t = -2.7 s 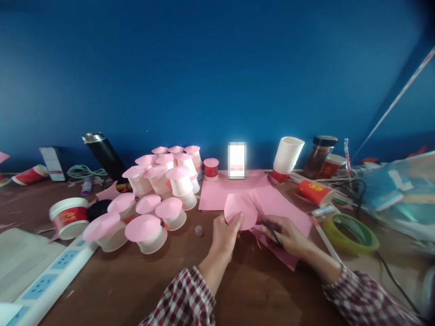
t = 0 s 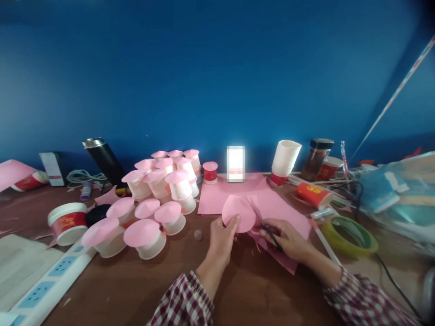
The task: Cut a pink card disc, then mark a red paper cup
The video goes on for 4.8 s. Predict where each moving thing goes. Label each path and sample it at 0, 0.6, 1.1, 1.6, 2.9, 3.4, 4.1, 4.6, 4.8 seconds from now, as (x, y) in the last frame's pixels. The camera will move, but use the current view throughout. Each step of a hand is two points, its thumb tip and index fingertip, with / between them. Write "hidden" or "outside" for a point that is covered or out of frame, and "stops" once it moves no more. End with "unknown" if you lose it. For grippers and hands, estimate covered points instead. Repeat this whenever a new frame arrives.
pink card disc: (239, 212) (240, 213) (240, 213) (240, 213) (238, 208) (242, 213) (249, 214) stops
black-handled scissors: (262, 225) (263, 225) (264, 226) (264, 225) (271, 210) (275, 210) (279, 210) (276, 208) (270, 207)
left hand: (240, 213)/(238, 223) (242, 215)/(240, 224) (242, 214)/(240, 223) (240, 214)/(239, 222) (244, 217)/(241, 216) (244, 218)/(242, 219) (251, 219)/(248, 222) (248, 215)/(248, 218) (248, 215)/(249, 217)
right hand: (258, 233)/(258, 234) (258, 232)/(259, 234) (259, 232)/(260, 235) (259, 231)/(263, 237) (264, 219)/(264, 209) (270, 215)/(271, 203) (275, 211)/(284, 218) (275, 212)/(278, 217) (271, 214)/(273, 215)

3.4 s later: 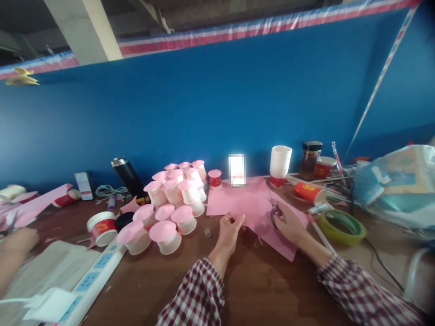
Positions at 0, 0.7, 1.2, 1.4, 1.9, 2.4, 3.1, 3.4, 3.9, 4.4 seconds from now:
pink card disc: (243, 211) (249, 211) (251, 209) (250, 209) (253, 211) (253, 212) (245, 203) (247, 205) (246, 205) (244, 204)
left hand: (245, 214)/(244, 216) (251, 214)/(249, 218) (248, 211)/(249, 214) (249, 211)/(249, 214) (251, 215)/(251, 217) (252, 216)/(252, 220) (248, 206)/(245, 209) stops
right hand: (269, 212)/(270, 202) (273, 208)/(282, 214) (273, 209)/(277, 214) (270, 211)/(272, 212) (268, 209)/(268, 206) (268, 210)/(263, 201) (270, 206)/(269, 198) (268, 206)/(268, 200) (268, 208)/(268, 202) (265, 210)/(264, 204)

